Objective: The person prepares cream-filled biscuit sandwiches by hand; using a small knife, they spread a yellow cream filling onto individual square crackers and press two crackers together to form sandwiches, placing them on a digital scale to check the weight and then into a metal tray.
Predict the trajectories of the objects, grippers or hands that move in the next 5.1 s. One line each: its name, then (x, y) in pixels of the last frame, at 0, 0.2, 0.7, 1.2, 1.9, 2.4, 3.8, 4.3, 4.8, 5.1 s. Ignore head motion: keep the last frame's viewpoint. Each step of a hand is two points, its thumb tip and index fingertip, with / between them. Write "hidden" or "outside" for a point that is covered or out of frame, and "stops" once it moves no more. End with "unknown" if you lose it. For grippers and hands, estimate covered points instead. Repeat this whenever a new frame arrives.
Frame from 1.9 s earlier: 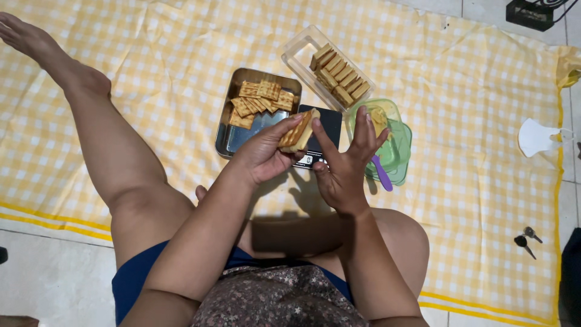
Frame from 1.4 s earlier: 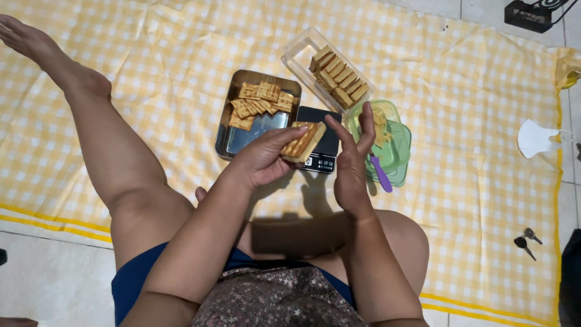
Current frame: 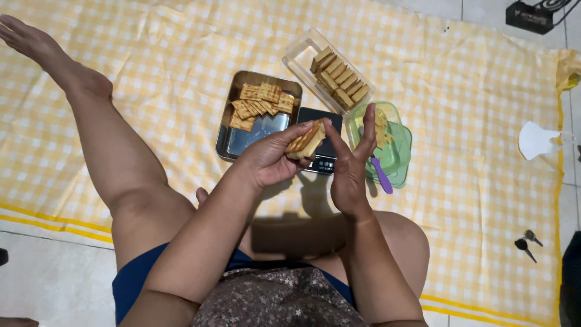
cream-filled cracker sandwich: (307, 140) (306, 138) (304, 131) (304, 119) (303, 142) (302, 138) (301, 137) (302, 133) (300, 134) (304, 139)
left hand: (314, 126)/(316, 131) (313, 122)/(317, 128) (308, 117)/(310, 125) (285, 94)/(300, 106) (312, 116)/(309, 129) (309, 115)/(306, 128) (308, 116)/(309, 130) (307, 112)/(308, 126) (306, 112)/(307, 124) (311, 117)/(311, 129)
right hand: (344, 155)/(326, 120) (344, 158)/(320, 126) (333, 162)/(308, 132) (364, 143)/(330, 118) (356, 158)/(352, 113) (316, 164)/(317, 123) (306, 170)/(318, 123) (303, 180)/(314, 127) (312, 180)/(319, 129) (333, 174)/(323, 120)

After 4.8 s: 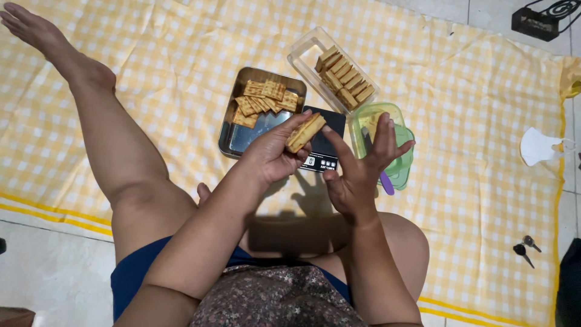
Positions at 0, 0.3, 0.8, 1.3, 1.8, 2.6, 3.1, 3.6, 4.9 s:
cream-filled cracker sandwich: (305, 133) (309, 137) (309, 135) (311, 131) (311, 124) (316, 137) (319, 134) (314, 129) (310, 127)
left hand: (312, 110)/(312, 123) (317, 115)/(316, 128) (319, 112)/(317, 125) (316, 110)/(314, 123) (314, 103)/(312, 116) (320, 113)/(323, 127) (326, 115)/(322, 128) (318, 111)/(314, 125) (314, 107)/(312, 121)
right hand: (317, 179)/(325, 128) (338, 173)/(329, 119) (344, 167)/(325, 121) (339, 170)/(312, 131) (331, 173)/(303, 138) (389, 143)/(342, 115) (356, 162)/(341, 120) (345, 166)/(319, 131) (304, 180)/(316, 132)

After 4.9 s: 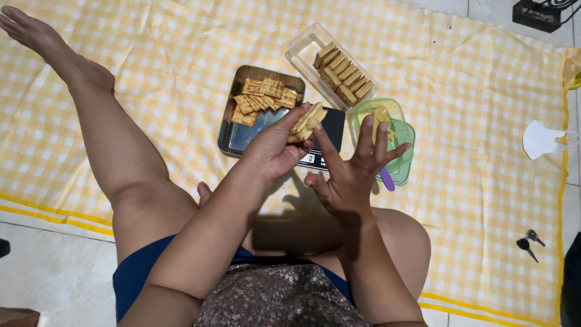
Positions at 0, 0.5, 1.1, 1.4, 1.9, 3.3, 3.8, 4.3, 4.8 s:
left hand: (311, 103)/(310, 117) (316, 109)/(314, 122) (319, 109)/(316, 119) (316, 107)/(314, 118) (315, 104)/(314, 114) (313, 101)/(307, 118) (317, 105)/(311, 121) (313, 105)/(306, 121) (322, 109)/(315, 125)
right hand: (303, 177)/(313, 128) (317, 188)/(319, 127) (347, 165)/(323, 118) (339, 172)/(313, 122) (326, 181)/(306, 131) (308, 164)/(321, 120) (310, 175)/(325, 122) (321, 172)/(327, 122) (346, 165)/(333, 113)

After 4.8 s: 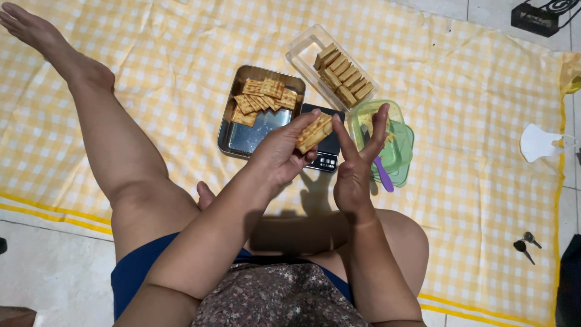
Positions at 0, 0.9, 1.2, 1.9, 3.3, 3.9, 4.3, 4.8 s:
left hand: (323, 110)/(315, 126) (317, 104)/(312, 118) (308, 95)/(310, 118) (327, 111)/(317, 121) (318, 109)/(314, 118) (320, 109)/(316, 120) (318, 108)/(315, 121) (313, 107)/(314, 122)
right hand: (346, 165)/(334, 114) (327, 174)/(307, 132) (339, 167)/(313, 133) (374, 147)/(334, 118) (375, 150)/(329, 120) (364, 149)/(319, 129) (371, 148)/(331, 124) (327, 166)/(321, 122)

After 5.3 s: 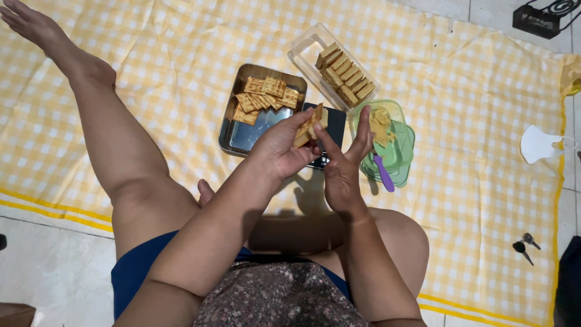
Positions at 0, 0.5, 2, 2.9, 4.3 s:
cream-filled cracker sandwich: (309, 127) (318, 129) (315, 122) (318, 121) (316, 130)
left hand: (314, 109)/(315, 123) (321, 113)/(320, 125) (314, 106)/(313, 121) (317, 107)/(314, 118) (325, 111)/(318, 124)
right hand: (331, 162)/(314, 124) (378, 146)/(334, 118) (334, 175)/(325, 130) (333, 175)/(314, 128) (316, 180)/(321, 126)

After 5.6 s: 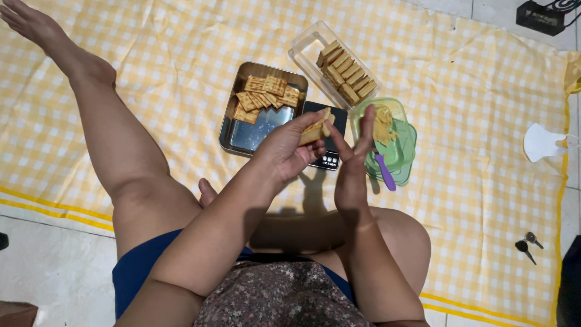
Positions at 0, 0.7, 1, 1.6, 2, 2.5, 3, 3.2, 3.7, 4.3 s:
left hand: (327, 113)/(322, 125) (312, 110)/(310, 122) (308, 109)/(311, 121) (316, 113)/(317, 125) (313, 112)/(313, 124) (313, 112)/(314, 124) (315, 112)/(317, 123) (316, 113)/(319, 124) stops
right hand: (364, 160)/(325, 118) (325, 167)/(311, 125) (336, 152)/(331, 113) (370, 147)/(329, 117) (316, 172)/(323, 122) (343, 180)/(327, 128) (347, 172)/(322, 129) (372, 162)/(329, 130) (337, 172)/(328, 121) (351, 168)/(326, 126)

